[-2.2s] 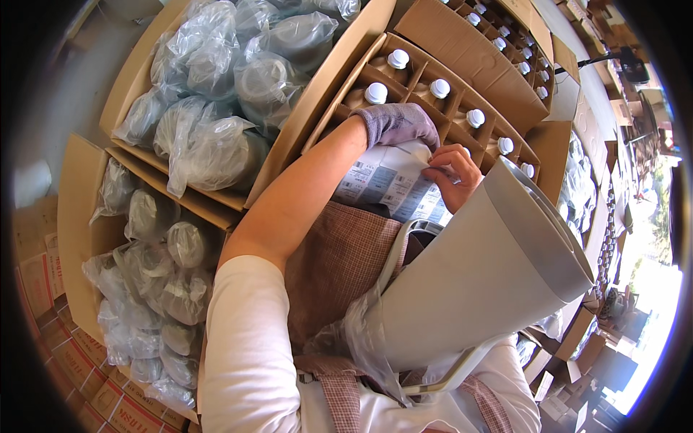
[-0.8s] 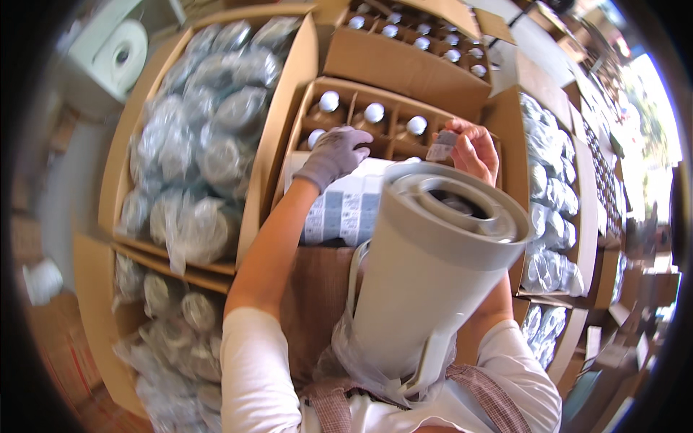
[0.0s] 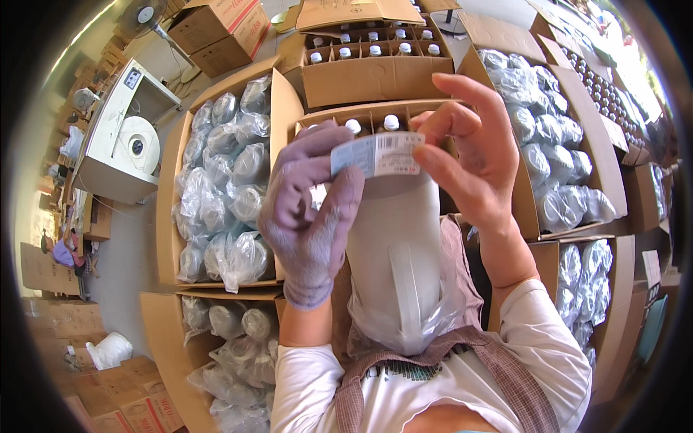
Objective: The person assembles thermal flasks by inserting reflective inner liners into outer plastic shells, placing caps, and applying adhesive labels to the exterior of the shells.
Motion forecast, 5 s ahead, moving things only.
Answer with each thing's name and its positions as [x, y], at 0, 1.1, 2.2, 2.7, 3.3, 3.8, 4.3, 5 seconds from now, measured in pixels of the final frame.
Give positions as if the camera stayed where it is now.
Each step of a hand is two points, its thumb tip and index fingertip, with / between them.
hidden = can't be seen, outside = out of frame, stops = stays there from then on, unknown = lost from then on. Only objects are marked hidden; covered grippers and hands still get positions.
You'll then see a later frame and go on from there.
grey threaded flask base cap: [390, 179] [378, 172] [378, 169] [384, 165] [381, 171] stops
blue and white barcode label: [377, 155] [399, 214] [395, 208] [397, 213] [393, 215] [394, 216] stops
left hand: [354, 173]/[341, 164] [382, 224]/[365, 233] [385, 219]/[341, 198] [363, 226]/[330, 151] [392, 219]/[330, 162] [390, 222]/[330, 161] [386, 227]/[328, 160] [362, 226]/[330, 162]
right hand: [415, 151]/[435, 74] [427, 206]/[430, 154] [429, 201]/[426, 161] [415, 203]/[473, 139] [414, 220]/[440, 179] [429, 215]/[433, 209] [479, 182]/[481, 182] [504, 194]/[507, 200]

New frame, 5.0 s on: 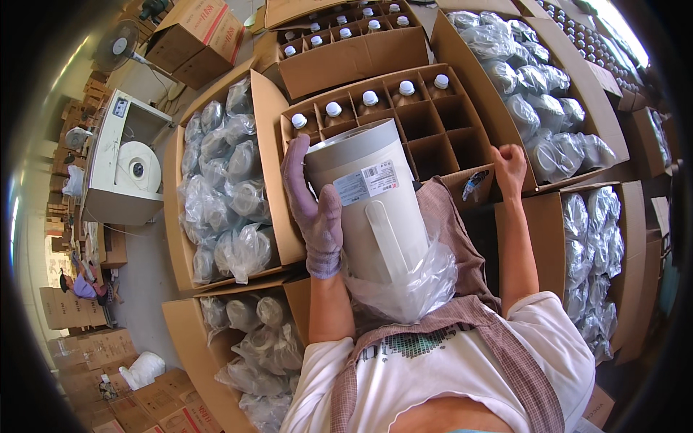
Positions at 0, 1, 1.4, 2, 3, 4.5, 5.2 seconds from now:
grey plastic flask shell with handle: [377, 222] [377, 226] [378, 227] [375, 230] [373, 260] [379, 258] [381, 258]
grey threaded flask base cap: [350, 143] [352, 144] [352, 143] [350, 144] [365, 167] [326, 198] [333, 196]
blue and white barcode label: [365, 183] [374, 174] [367, 178] [366, 176] [383, 207] hidden hidden
clear plastic bag: [403, 287] [400, 288] [403, 286] [398, 286] [404, 295] [392, 309] [395, 310]
left hand: [330, 191]/[299, 141] [356, 170]/[303, 139] [346, 168]/[303, 138] [337, 167]/[303, 138] [319, 182]/[326, 170] [251, 216]/[281, 204] [265, 209]/[300, 198]
right hand: [494, 149]/[499, 155] [362, 171]/[400, 113] [383, 157]/[394, 118] [381, 149]/[390, 117] [423, 173]/[415, 128] [407, 231]/[401, 208] [421, 196]/[429, 192]

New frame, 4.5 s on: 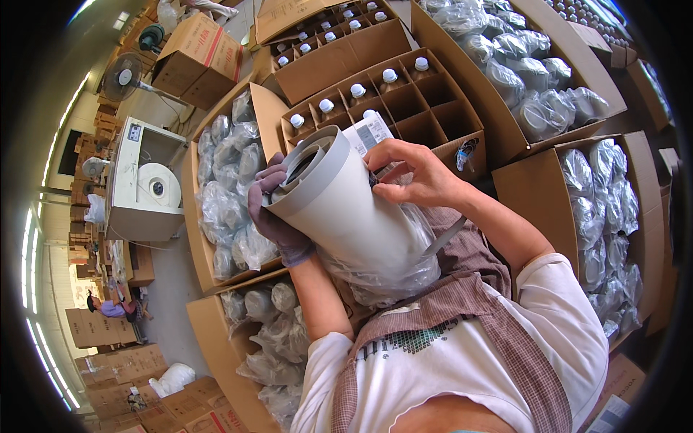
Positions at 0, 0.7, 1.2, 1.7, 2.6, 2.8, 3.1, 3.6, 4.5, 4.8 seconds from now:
grey plastic flask shell with handle: [357, 216] [356, 214] [359, 209] [359, 222] [339, 232] [346, 204] [329, 175] [320, 164] stops
grey threaded flask base cap: [309, 171] [312, 168] [319, 161] [326, 164] [313, 183] [304, 154] [317, 150] [319, 150] [282, 138] [283, 133]
clear plastic bag: [384, 273] [387, 272] [385, 269] [384, 275] [371, 277] [368, 243] [362, 228] [369, 223] stops
left hand: [249, 194]/[270, 180] [257, 185]/[286, 173] [264, 179]/[291, 169] [275, 193]/[288, 167] [295, 136]/[311, 145] [274, 137]/[294, 126] [286, 162]/[307, 155] [223, 203]/[243, 172] [266, 147]/[280, 131] [288, 138]/[311, 132]
right hand: [380, 188]/[371, 168] [393, 158]/[398, 152] [469, 149]/[472, 151] [405, 172]/[390, 170] [342, 223]/[332, 181] [308, 172]/[314, 155] [341, 139]/[336, 145] [358, 110]/[346, 94] [362, 130]/[374, 116] [363, 117]/[362, 103]

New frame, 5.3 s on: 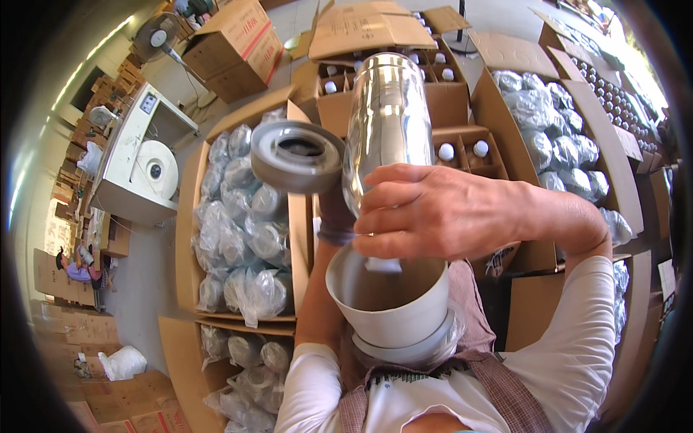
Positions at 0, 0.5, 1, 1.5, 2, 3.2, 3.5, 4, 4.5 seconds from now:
grey plastic flask shell with handle: [394, 309] [394, 309] [411, 323] [414, 326] [410, 331] [412, 326] [413, 324] [406, 307] [406, 307]
grey threaded flask base cap: [299, 156] [302, 200] [312, 204] [317, 213] [318, 208] [327, 199] [335, 194] [350, 172] [369, 138]
reflective silver inner liner: [388, 141] [392, 199] [398, 258] [396, 274] [384, 291] [387, 281] [385, 280] [398, 265] [398, 265]
clear plastic bag: [417, 352] [417, 352] [413, 362] [415, 365] [413, 373] [414, 368] [414, 368] [410, 356] [410, 356]
left hand: [334, 167]/[363, 149] [334, 198]/[366, 170] [329, 202]/[372, 171] [335, 217]/[381, 188] [340, 210]/[375, 184] [325, 227]/[352, 201] [323, 230]/[352, 200] [312, 189]/[327, 176] [373, 211]/[348, 174]
right hand: [405, 244]/[360, 228] [400, 183]/[381, 103] [414, 268]/[389, 229] [408, 293]/[410, 261] [394, 309]/[407, 275] [376, 303]/[401, 261] [369, 297]/[392, 261] [385, 265]/[390, 238] [372, 137]/[369, 143]

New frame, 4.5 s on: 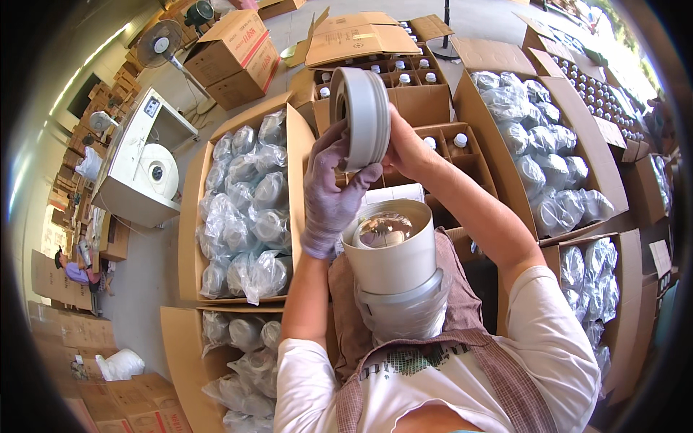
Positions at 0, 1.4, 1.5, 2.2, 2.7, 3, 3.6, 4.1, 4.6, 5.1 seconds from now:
grey threaded flask base cap: [358, 119] [357, 119] [357, 119] [366, 138] [381, 198] [380, 199] [385, 204] [384, 203] [396, 203] [371, 207]
left hand: [362, 164]/[343, 140] [394, 155]/[362, 114] [394, 151]/[363, 118] [371, 183]/[346, 124] [341, 226]/[357, 178] [342, 229]/[358, 185] [327, 204]/[365, 197] [329, 202]/[361, 197] [409, 212]/[387, 195] [318, 185]/[360, 180]
right hand: [360, 115]/[359, 125] [360, 138]/[381, 104] [359, 136]/[381, 103] [428, 121]/[408, 139] [426, 195]/[409, 181] [428, 200]/[408, 184] [426, 211]/[412, 195] [415, 203]/[411, 185] [436, 178]/[410, 189] [405, 218]/[392, 191]

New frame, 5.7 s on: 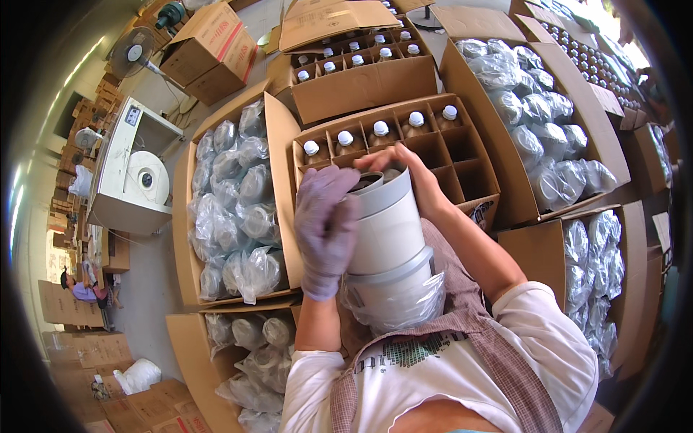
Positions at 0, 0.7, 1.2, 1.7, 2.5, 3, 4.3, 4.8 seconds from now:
grey plastic flask shell with handle: [388, 254] [377, 254] [386, 249] [395, 292] [384, 287] [380, 386] [335, 334] [363, 309]
grey threaded flask base cap: [368, 189] [360, 199] [374, 195] [393, 231] [355, 229] hidden [264, 316] [281, 303]
clear plastic bag: [396, 305] [390, 304] [396, 301] [399, 337] [407, 323] [340, 356] [323, 333] [350, 310]
left hand: [351, 201]/[354, 178] [315, 214]/[339, 203] [331, 202]/[350, 191] [338, 232]/[353, 226] [282, 239]/[327, 230] [387, 367]/[333, 339] [243, 337]/[239, 326] [269, 299]/[275, 304]
right hand: [399, 146]/[373, 170] [389, 162]/[371, 177] [389, 167]/[374, 178] [400, 218]/[378, 202] [446, 290]/[443, 278] [348, 383]/[335, 390] [418, 281]/[399, 285] [399, 300]/[378, 285]

